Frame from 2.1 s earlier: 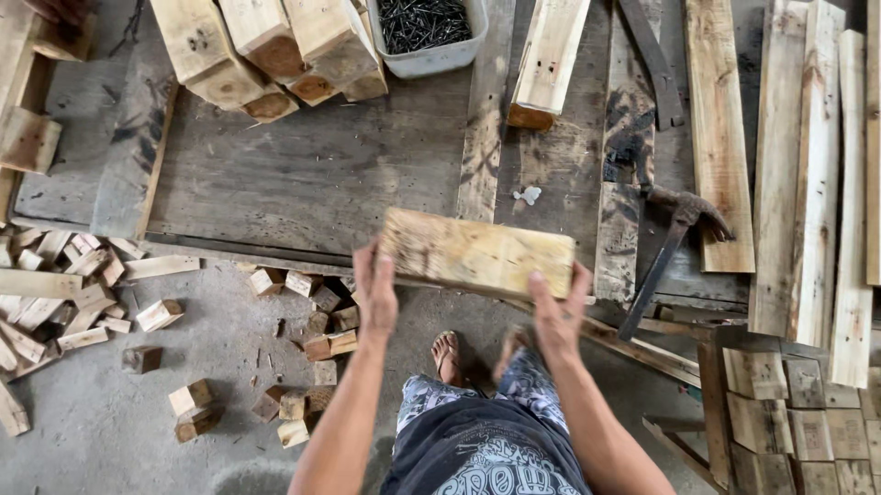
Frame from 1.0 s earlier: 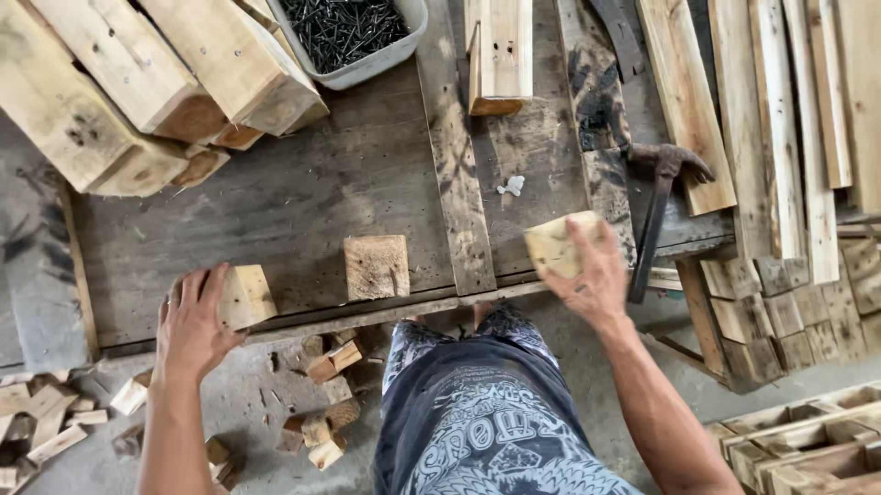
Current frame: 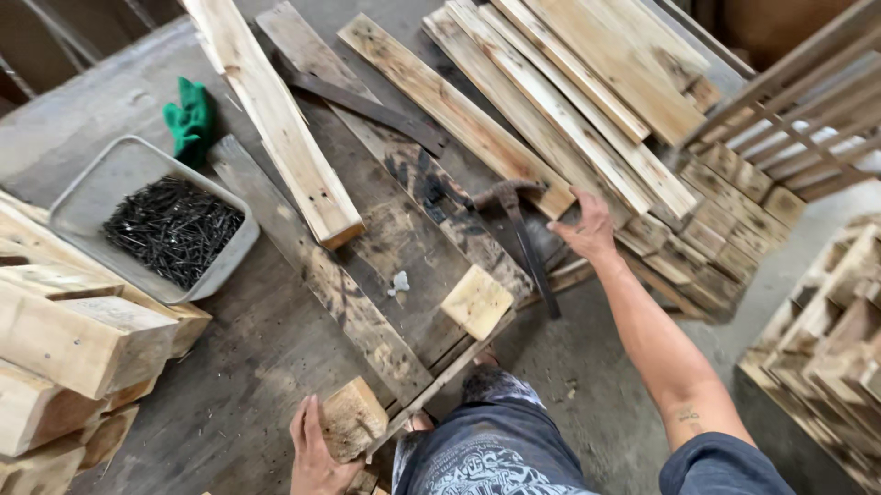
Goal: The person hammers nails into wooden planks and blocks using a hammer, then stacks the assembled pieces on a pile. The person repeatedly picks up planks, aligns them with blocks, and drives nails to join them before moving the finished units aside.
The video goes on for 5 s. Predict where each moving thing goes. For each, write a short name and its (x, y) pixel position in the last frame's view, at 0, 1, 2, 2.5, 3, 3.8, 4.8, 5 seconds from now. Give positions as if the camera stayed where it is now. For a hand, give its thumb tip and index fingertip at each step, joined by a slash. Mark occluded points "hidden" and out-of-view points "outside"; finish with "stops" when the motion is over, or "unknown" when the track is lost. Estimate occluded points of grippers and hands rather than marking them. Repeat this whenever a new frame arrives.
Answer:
rough brown wooden block: (351, 418) (336, 398) stops
wooden plank with nail holes: (457, 115) (499, 135) (326, 442) (346, 409) stops
rusty claw hammer: (520, 231) (520, 231) (520, 231) (520, 231) (526, 224) (527, 226) (567, 296) (615, 294)
handful of dark nails: hidden hidden hidden hidden hidden (268, 281) (466, 312) (469, 314)
left hand: (364, 455)/(310, 394) (481, 350)/(422, 289) (347, 477)/(312, 489) (341, 370)/(318, 362) (214, 218)/(193, 216) (266, 253)/(268, 248) (472, 307)/(470, 302) (475, 312)/(476, 302)
right hand: (547, 224)/(569, 185) (544, 196)/(543, 136) (486, 333)/(429, 297) (476, 313)/(453, 258) (530, 276)/(553, 248) (515, 253)/(520, 242) (572, 338)/(567, 308) (608, 339)/(617, 306)

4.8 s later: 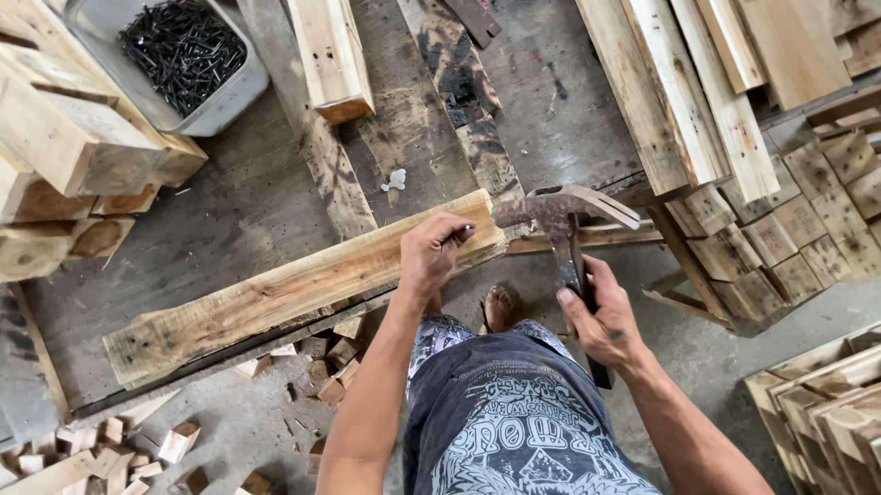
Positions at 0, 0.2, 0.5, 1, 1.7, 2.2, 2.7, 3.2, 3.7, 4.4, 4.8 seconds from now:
wooden plank with nail holes: (306, 289) (306, 289) (306, 289) (306, 289) (317, 286) (323, 289) (328, 292) (328, 295) (325, 298) (330, 292) (317, 298)
rusty claw hammer: (567, 247) (606, 258) (531, 251) (558, 256) (589, 281) (571, 274) (553, 223) (506, 169) (530, 192) (561, 250) (602, 239)
left hand: (469, 229)/(469, 223) (470, 235)/(473, 225) (472, 236)/(473, 229) (477, 240)/(473, 223) (427, 276)/(416, 208) (431, 278)/(418, 207) (434, 284)/(414, 209) (432, 280)/(407, 215) (436, 282)/(405, 220) (436, 282)/(413, 215) (456, 279)/(427, 205)
right hand: (561, 293)/(569, 261) (588, 306)/(612, 274) (546, 292)/(555, 251) (563, 301)/(575, 261) (573, 318)/(582, 287) (555, 311)/(562, 281) (516, 270)/(537, 234) (481, 215)/(490, 175) (516, 218)/(508, 208) (548, 282)/(544, 261) (597, 289)/(615, 245)

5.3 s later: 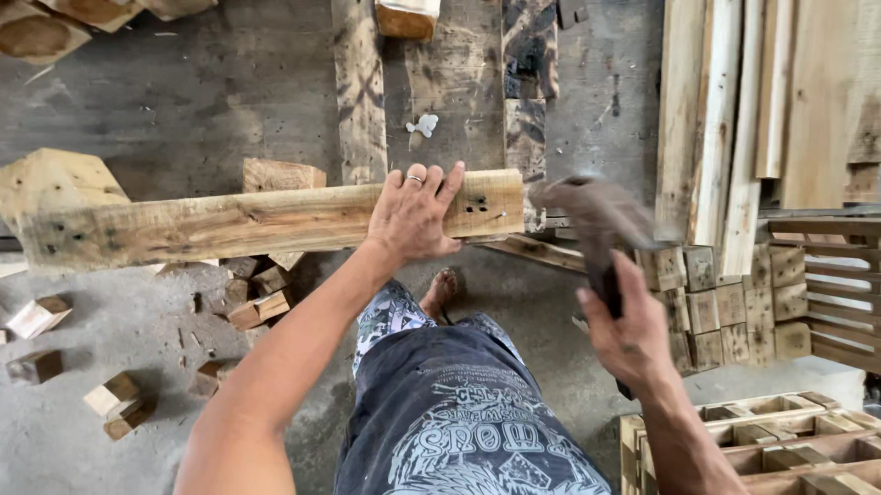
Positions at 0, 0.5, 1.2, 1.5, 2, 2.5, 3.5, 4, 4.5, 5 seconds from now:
pale wooden block: (58, 183) (58, 183) (58, 183) (58, 183) (58, 183) (58, 183) (116, 176) (131, 201) (144, 207) (123, 204)
wooden plank with nail holes: (273, 221) (267, 218) (268, 218) (267, 216) (267, 213) (303, 212) (295, 219) (288, 196) (306, 201) (302, 197)
rusty claw hammer: (600, 247) (618, 250) (631, 288) (710, 320) (642, 297) (591, 234) (235, 215) (253, 155) (257, 175) (266, 163)
left hand: (456, 248)/(456, 163) (457, 239)/(457, 162) (457, 236)/(453, 154) (458, 238)/(452, 155) (459, 233)/(457, 146) (381, 215)/(363, 178) (58, 162)/(82, 187) (99, 202)/(118, 224) (154, 212)/(156, 221) (144, 214)/(137, 208)
right hand: (588, 294)/(607, 255) (601, 294)/(614, 275) (571, 279)/(587, 257) (747, 357)/(775, 325) (626, 281)/(639, 281) (567, 263)/(587, 260) (274, 250)/(270, 201) (274, 222)/(282, 164) (284, 231)/(289, 182) (291, 225)/(291, 165)

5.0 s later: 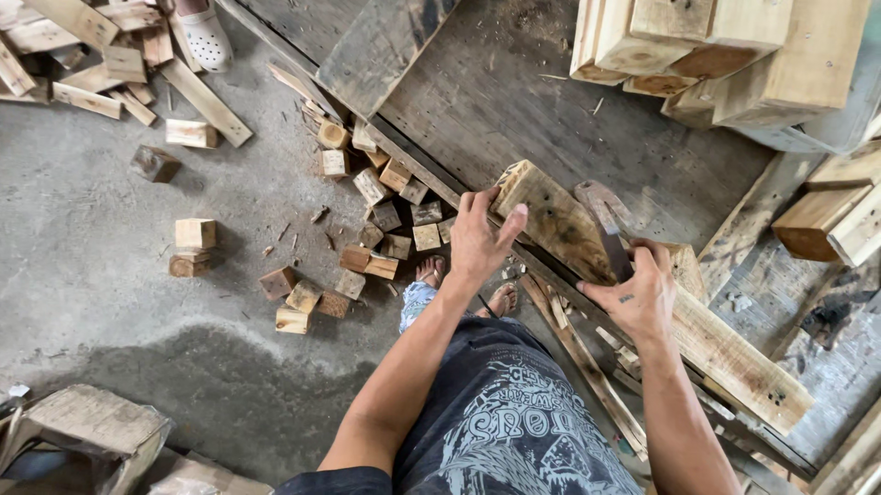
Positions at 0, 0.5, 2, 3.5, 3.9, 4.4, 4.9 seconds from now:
pale wooden block: (505, 188) (509, 190) (511, 200) (516, 203) (514, 201) (505, 194) hidden
rusty claw hammer: (608, 234) (610, 238) (627, 239) (650, 247) (646, 250) (634, 247) (591, 239)
left hand: (523, 212)/(494, 189) (526, 218)/(496, 192) (510, 242)/(546, 167) (513, 245)/(555, 166) (512, 246)/(553, 168) (504, 242)/(522, 157) (437, 243)/(427, 210)
right hand: (585, 286)/(628, 252) (583, 289)/(630, 252) (600, 295)/(639, 255) (618, 303)/(656, 267) (614, 304)/(651, 273) (600, 301)/(640, 269) (570, 294)/(612, 260)

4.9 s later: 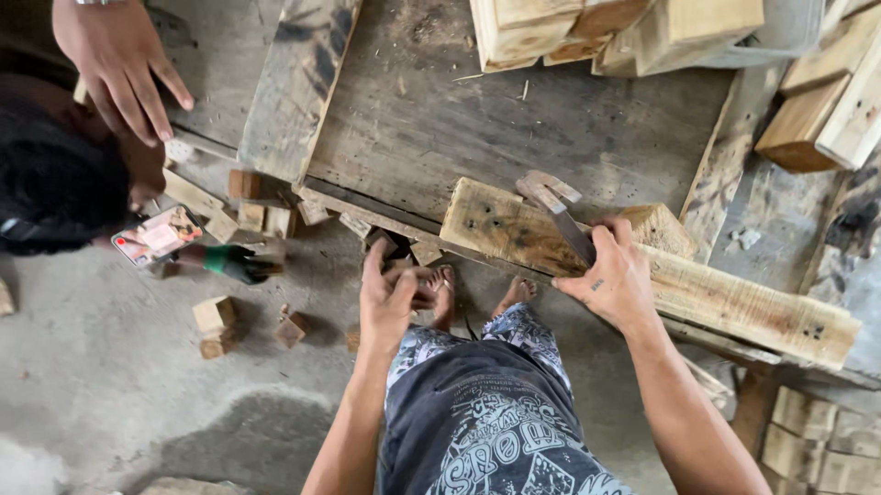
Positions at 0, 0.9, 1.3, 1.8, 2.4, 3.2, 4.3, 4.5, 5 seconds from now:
wooden plank with nail holes: (647, 275) (653, 281) (651, 272) (651, 272) (651, 272) (637, 255) (649, 266) (625, 244) (612, 244)
rusty claw hammer: (564, 220) (549, 216) (597, 228) (613, 287) (577, 267) (742, 398) (561, 249) (713, 366) (775, 392)
handful of dark nails: hidden (461, 234) (483, 229) (486, 228) (490, 217) (484, 166) (481, 164) (478, 164) hidden
left hand: (409, 275)/(391, 245) (471, 230)/(473, 222) (481, 228)/(487, 225) (487, 233)/(490, 227) (469, 234)/(491, 217) (501, 167)/(497, 158) (496, 162)/(494, 159) (494, 158)/(492, 155) (491, 154)/(496, 159)
right hand: (560, 282)/(592, 235) (558, 282)/(584, 236) (589, 281)/(606, 281) (581, 320)/(600, 310) (576, 311)/(596, 300) (620, 328)/(627, 308) (556, 290)/(573, 286) (801, 399)/(810, 361) (776, 385)/(746, 384)

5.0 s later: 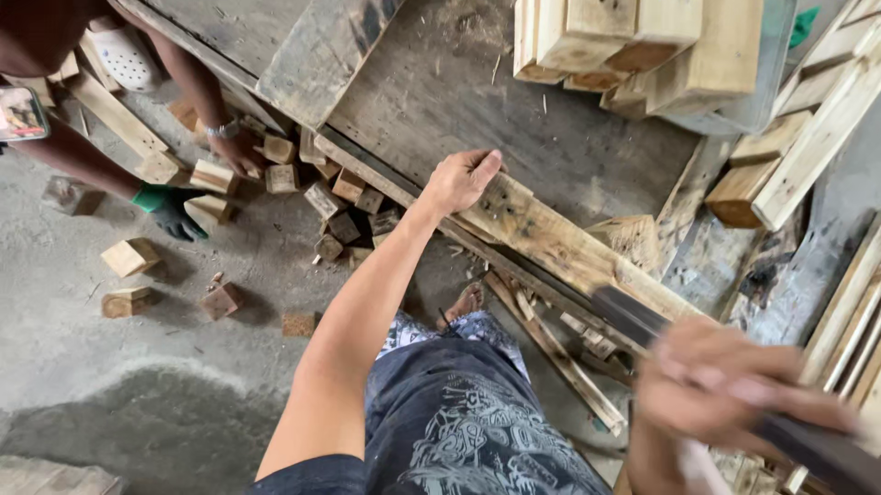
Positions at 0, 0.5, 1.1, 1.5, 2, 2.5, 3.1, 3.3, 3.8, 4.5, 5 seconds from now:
rough brown wooden block: (628, 241) (628, 241) (583, 257) (579, 262) (541, 298) (563, 309) (554, 265) (551, 252) (547, 270) (541, 298) (555, 305)
wooden plank with nail holes: (585, 261) (605, 293) (605, 293) (605, 293) (605, 293) (605, 293) (605, 293) (605, 293) (612, 295) (611, 291) (607, 288)
rusty claw hammer: (730, 385) (626, 334) (673, 429) (685, 394) (683, 382) (695, 390) (671, 355) (662, 352) (655, 337) (652, 320) (649, 316)
left hand: (499, 156)/(497, 164) (524, 169)/(530, 149) (569, 251)/(550, 234) (571, 253)/(553, 250) (560, 296)/(550, 245) (592, 289)/(567, 259) (595, 276)/(577, 270) (577, 247)/(560, 246) (587, 268)/(579, 261) (555, 286)/(552, 247) (535, 305)/(588, 243)
right hand: (731, 379)/(707, 377) (598, 354)/(608, 359) (637, 431)/(645, 439) (656, 403)/(664, 407) (649, 390)/(659, 395) (664, 385)/(674, 394) (637, 369)/(659, 358) (631, 360)/(662, 344) (630, 355)/(663, 339) (628, 339)/(648, 342) (626, 341)/(648, 339)

